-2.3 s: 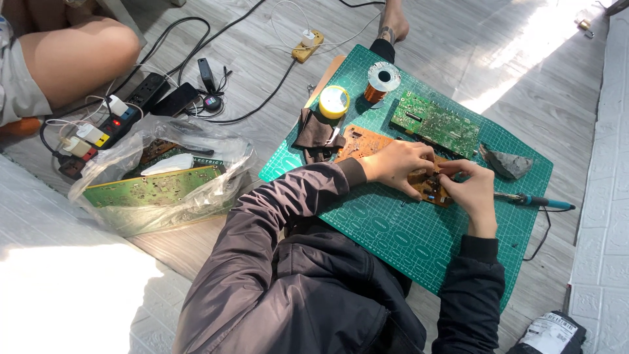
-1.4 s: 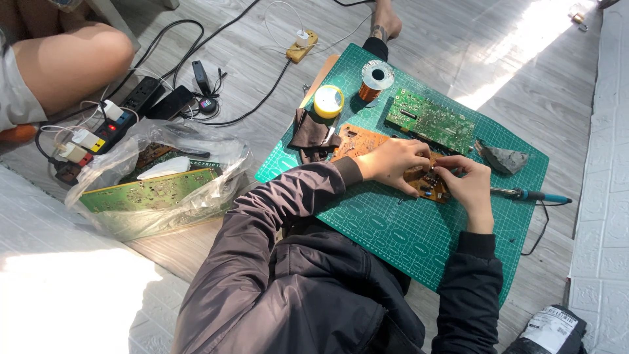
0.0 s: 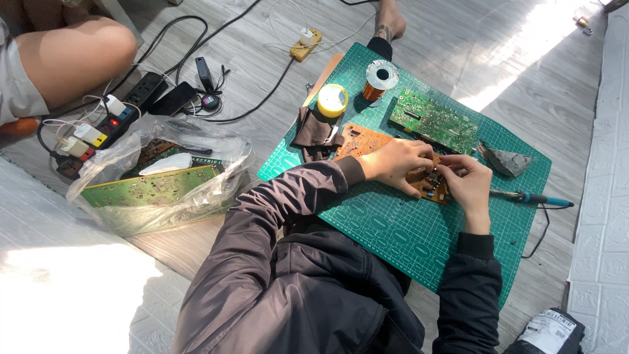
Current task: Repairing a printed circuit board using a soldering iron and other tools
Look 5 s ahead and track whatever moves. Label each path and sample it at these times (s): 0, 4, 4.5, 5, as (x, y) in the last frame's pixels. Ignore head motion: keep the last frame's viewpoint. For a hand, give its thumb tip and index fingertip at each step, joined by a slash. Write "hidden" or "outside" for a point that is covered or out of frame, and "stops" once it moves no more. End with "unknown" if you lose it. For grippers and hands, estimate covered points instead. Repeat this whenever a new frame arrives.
left hand: (419, 195)/(424, 170) (265, 246)/(269, 232) (279, 248)/(280, 231) (276, 252)/(277, 239)

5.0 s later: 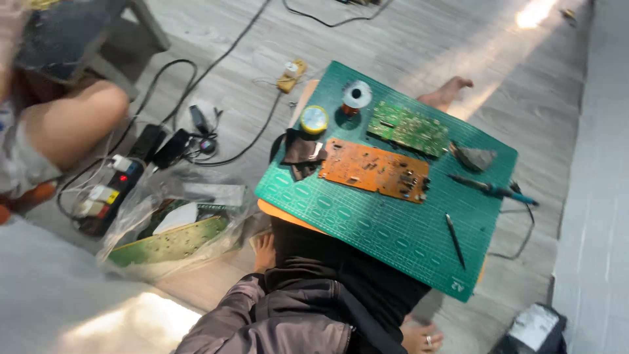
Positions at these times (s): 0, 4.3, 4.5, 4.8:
long white blister package: (213, 194) (213, 194) (213, 194) (212, 176)
lap table with green cutting mat: (391, 177) hidden (393, 150) (390, 149)
left hand: (278, 248)/(278, 237) (198, 183)/(195, 179) (198, 187)/(193, 175) (204, 190)/(207, 168)

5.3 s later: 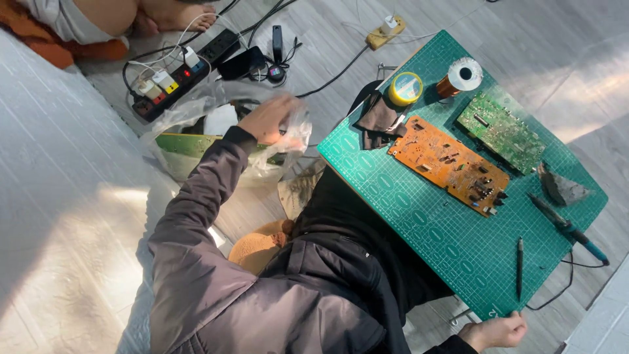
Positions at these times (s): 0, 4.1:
long white blister package: (290, 128) (333, 31)
left hand: (295, 142)/(301, 108) (347, 89)/(333, 73)

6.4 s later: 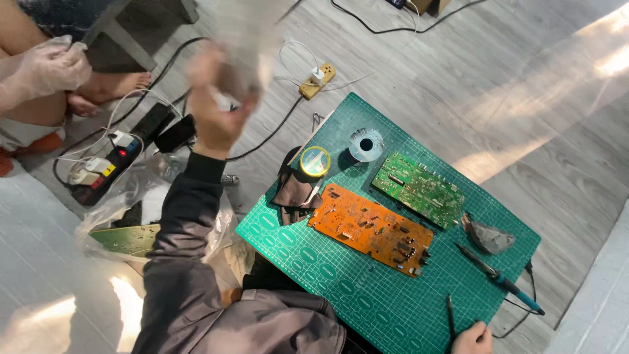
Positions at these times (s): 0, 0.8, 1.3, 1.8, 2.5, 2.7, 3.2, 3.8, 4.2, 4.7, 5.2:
long white blister package: (246, 49) (197, 118) (215, 110) (213, 128) (224, 92) (243, 112) (269, 137) stops
lap table with green cutting mat: (390, 231) (397, 214) (442, 239) (423, 241) (392, 222) (389, 220) (380, 243) (380, 242) (381, 248) (392, 259) (392, 259)
left hand: (259, 87)/(222, 55) (203, 165)/(188, 153) (205, 152)/(192, 135) (207, 166)/(191, 150) (221, 127)/(206, 115) (238, 134)/(219, 120) (259, 203)/(270, 188) (258, 206)/(265, 188) (259, 213)/(266, 190) (397, 251)/(412, 248) (394, 228)/(399, 233)
right hand: (482, 325)/(479, 326) (489, 311)/(484, 314) outside outside (488, 324)/(481, 329) (488, 326)/(482, 329) (489, 329)/(481, 328) (487, 321)/(478, 322) (489, 328)/(477, 332) (541, 328)/(575, 348) (504, 292)/(510, 288)

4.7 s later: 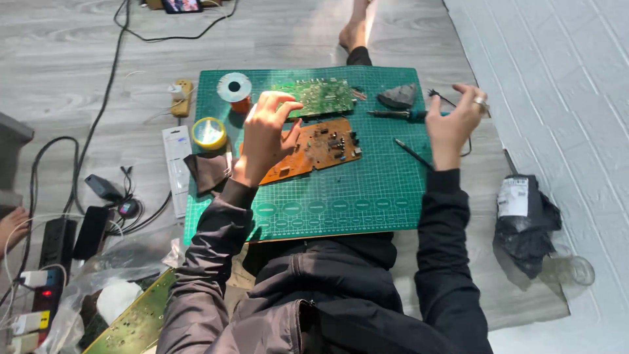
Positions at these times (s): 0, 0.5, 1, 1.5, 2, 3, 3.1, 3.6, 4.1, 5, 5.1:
teal-handled soldering iron: (413, 115) (409, 114) (395, 112) (394, 112) (393, 112) (393, 116) (393, 117) (391, 117) (392, 115) stops
left hand: (300, 122)/(302, 108) (298, 125)/(302, 122) (307, 122)/(306, 122) (312, 163)/(315, 115) (311, 167)/(314, 121) (311, 165)/(317, 124) (312, 166)/(317, 124) (314, 164)/(317, 124) (309, 168)/(317, 119) (313, 168)/(316, 129) (312, 167)/(317, 127)
right hand: (433, 100)/(453, 87) (412, 115)/(414, 109) (403, 112)/(407, 108) (407, 111)/(408, 110) (406, 116)/(404, 108) (409, 123)/(405, 111) (408, 124)/(404, 112) (408, 122)/(403, 110) (411, 121)/(405, 112) (342, 139)/(340, 131) (341, 139)/(339, 126)

